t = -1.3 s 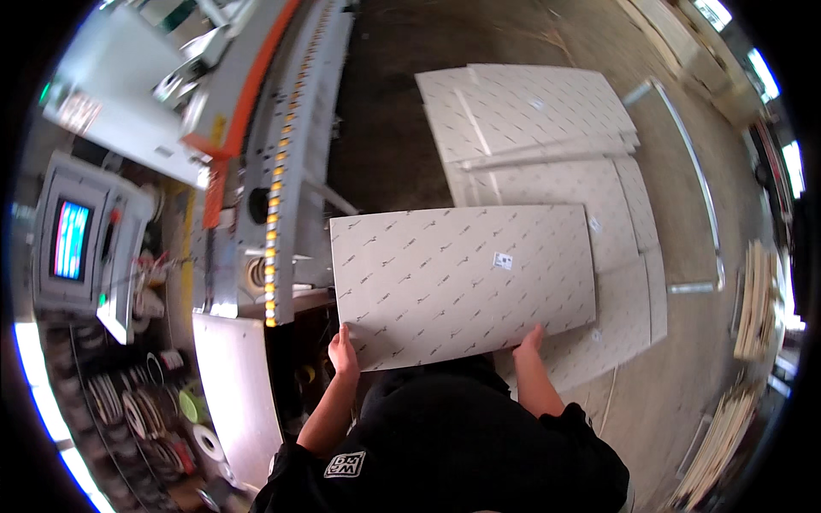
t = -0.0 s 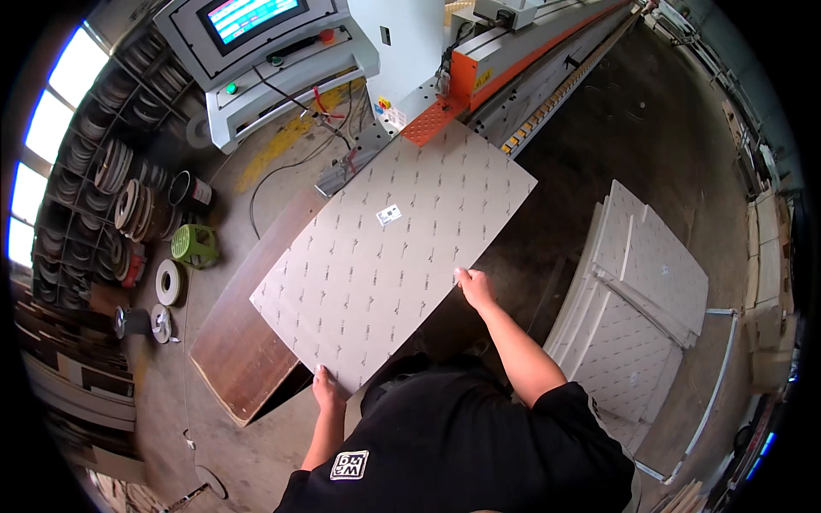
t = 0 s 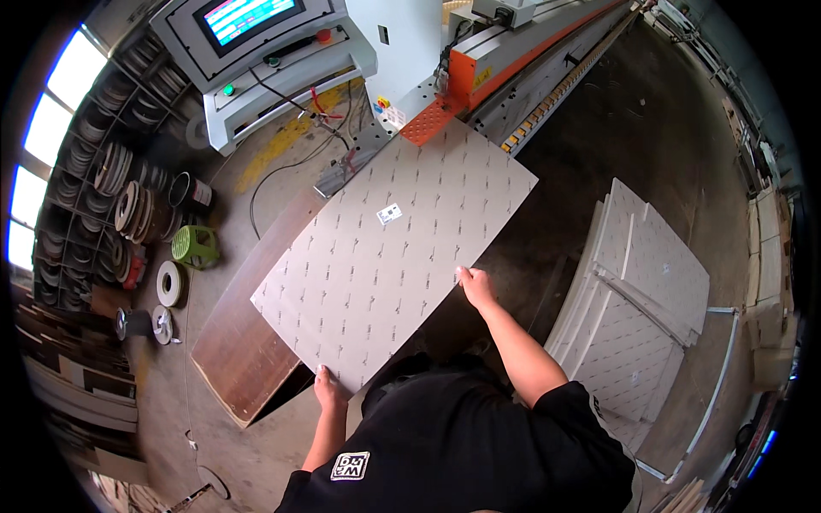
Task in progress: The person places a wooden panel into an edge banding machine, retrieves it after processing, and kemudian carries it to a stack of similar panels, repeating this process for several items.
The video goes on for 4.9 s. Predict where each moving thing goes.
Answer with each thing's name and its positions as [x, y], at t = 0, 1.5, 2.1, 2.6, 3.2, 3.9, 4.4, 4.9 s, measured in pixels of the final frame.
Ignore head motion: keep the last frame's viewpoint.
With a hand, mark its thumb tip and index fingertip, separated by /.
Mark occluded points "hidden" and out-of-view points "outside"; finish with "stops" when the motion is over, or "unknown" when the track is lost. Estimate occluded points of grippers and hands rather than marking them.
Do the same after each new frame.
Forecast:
long beige panel with printed film: [393, 250] [636, 75] stops
beige panel with printed film: [623, 357] [575, 430] [550, 429] [485, 408] [426, 343] [358, 333] [355, 340] [350, 341]
left hand: [322, 366]/[329, 361] [372, 386]/[371, 395] [472, 430]/[470, 430] [428, 393]/[423, 397] [316, 380]/[327, 384] [277, 394]/[285, 391] [277, 398]/[285, 396] [279, 401]/[288, 398]
right hand: [460, 268]/[463, 281] [523, 463]/[513, 459] [471, 462]/[462, 457] [480, 484]/[473, 473] [517, 437]/[501, 425] [481, 378]/[473, 375] [473, 311]/[470, 310] [421, 223]/[429, 225]

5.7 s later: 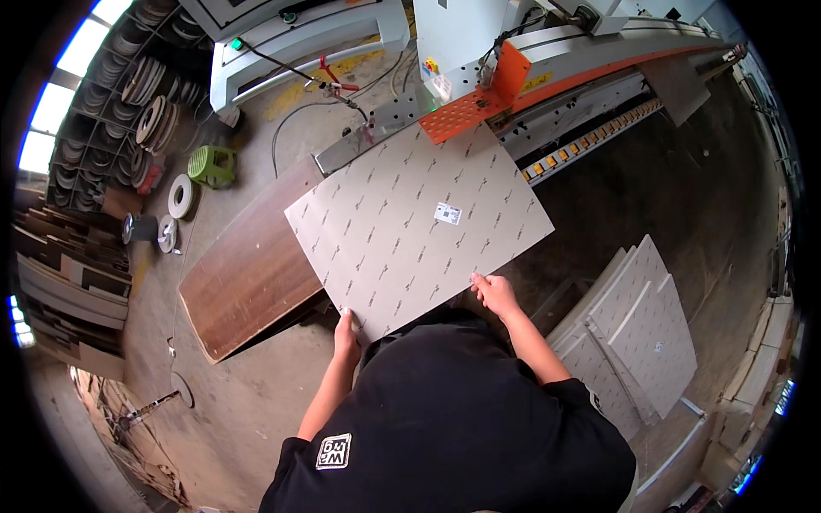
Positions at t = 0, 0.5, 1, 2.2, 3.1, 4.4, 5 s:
beige panel with printed film: [417, 224] [441, 214] [484, 185] [676, 126] stops
beige panel with printed film: [516, 481] [516, 481] [516, 481] [516, 481] [507, 495] [457, 413] [371, 304]
left hand: [346, 309]/[360, 308] [377, 301]/[387, 307] [425, 270]/[431, 282] [388, 329]/[384, 329] [421, 401]/[415, 395] [352, 333]/[357, 339] [292, 316]/[302, 313]
right hand: [473, 275]/[475, 293] [499, 260]/[499, 277] [531, 247]/[528, 253] [423, 447]/[421, 449] [439, 462]/[431, 453] [484, 445]/[482, 439] [521, 324]/[512, 317]

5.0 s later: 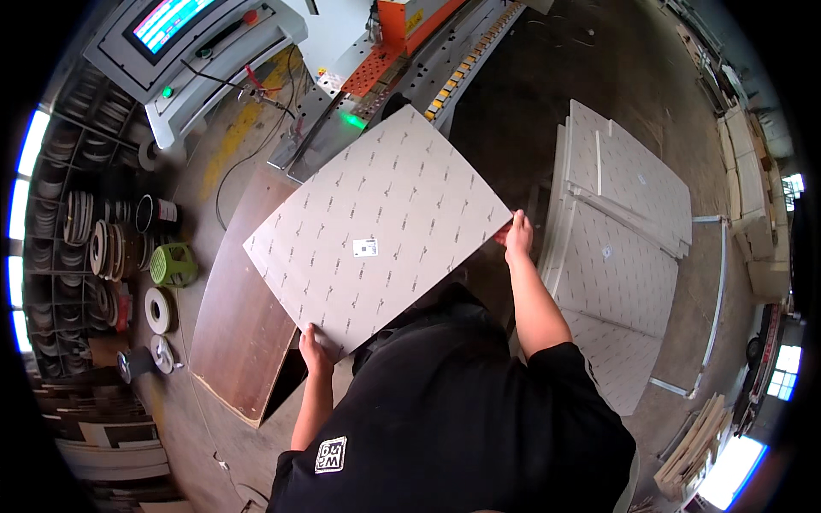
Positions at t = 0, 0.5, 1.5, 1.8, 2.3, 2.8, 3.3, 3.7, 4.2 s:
beige panel with printed film: [375, 231] [364, 192] [399, 124] [403, 111] [403, 111] [403, 111] [403, 111] hidden hidden
left hand: [310, 327]/[317, 322] [339, 319]/[341, 315] [393, 236]/[401, 244] [392, 294]/[395, 300] [411, 453]/[406, 451] [404, 450]/[404, 448] [299, 474]/[304, 471] [214, 431]/[218, 431] [153, 345]/[157, 345]
right hand: [519, 212]/[507, 215] [452, 202]/[454, 219] [469, 150]/[474, 167] [430, 220]/[441, 231] [312, 338]/[301, 328] [220, 360]/[207, 341] [196, 358]/[202, 352] [196, 355]/[205, 354] [176, 312]/[191, 318]

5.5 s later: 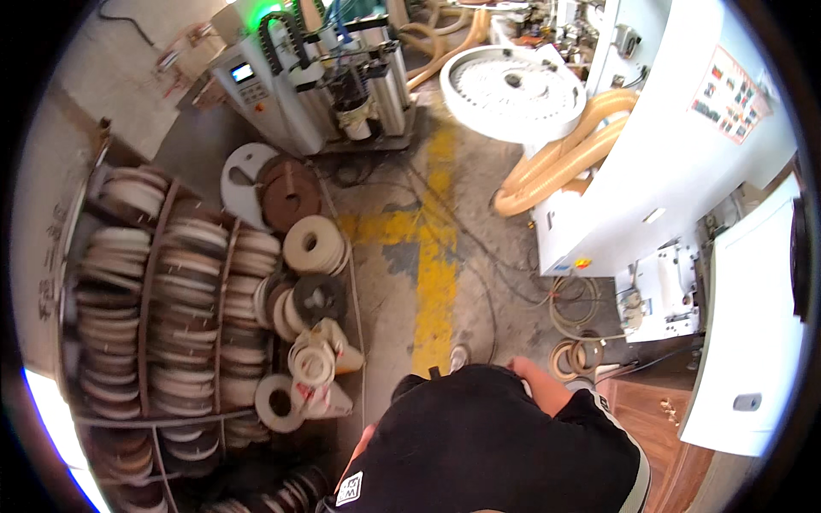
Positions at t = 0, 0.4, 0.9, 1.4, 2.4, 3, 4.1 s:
left hand: [390, 417]/[393, 420] [355, 336]/[357, 343] [360, 153]/[361, 158] [377, 144]/[378, 150] [438, 77]/[437, 81] [525, 53]/[525, 53] [581, 42]/[590, 41]
right hand: [509, 369]/[514, 368] [484, 255]/[490, 265] [466, 239]/[464, 244] [452, 173]/[448, 178] [477, 42]/[475, 48] [496, 40]/[497, 45] [642, 83]/[647, 93]

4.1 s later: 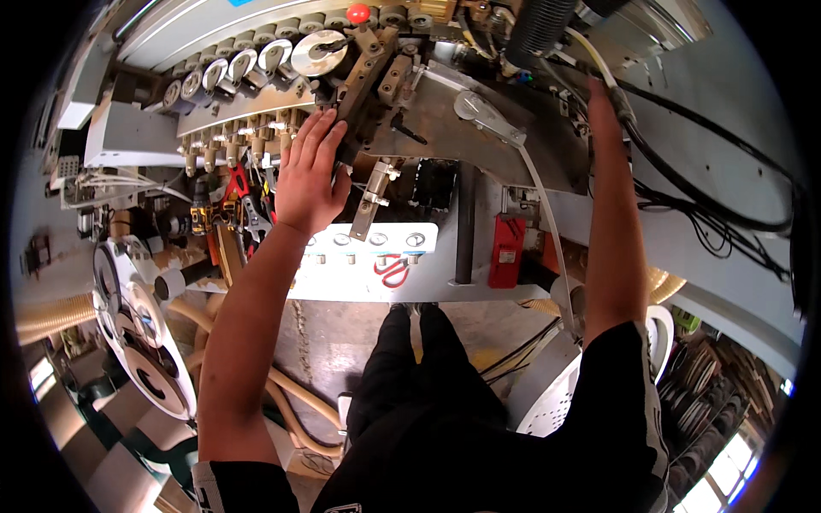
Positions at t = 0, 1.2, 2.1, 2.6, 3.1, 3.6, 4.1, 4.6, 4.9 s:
right hand: [600, 75]/[597, 71] [597, 72]/[586, 73] [597, 64]/[584, 62] stops

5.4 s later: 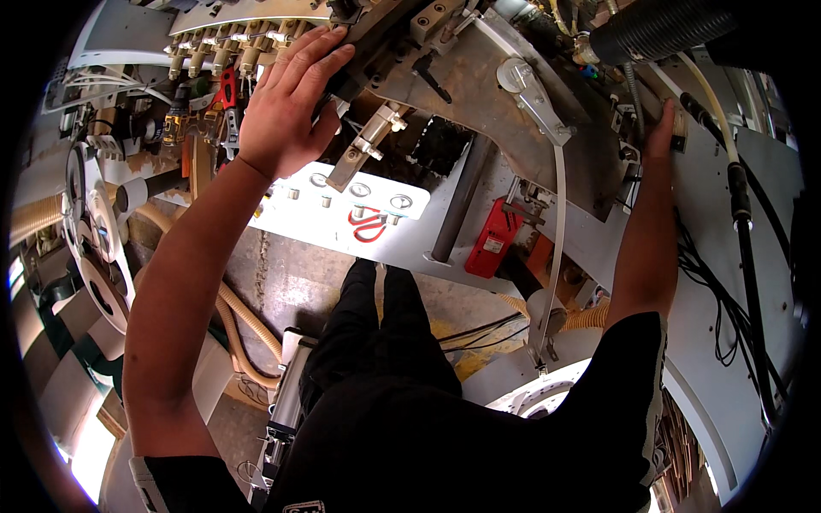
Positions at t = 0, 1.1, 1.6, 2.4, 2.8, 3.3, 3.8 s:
right hand: [670, 98]/[652, 88] [670, 98]/[653, 92] [669, 97]/[648, 91] [668, 98]/[650, 89] [667, 116]/[653, 108] [413, 393]/[419, 372] [402, 454]/[398, 442]

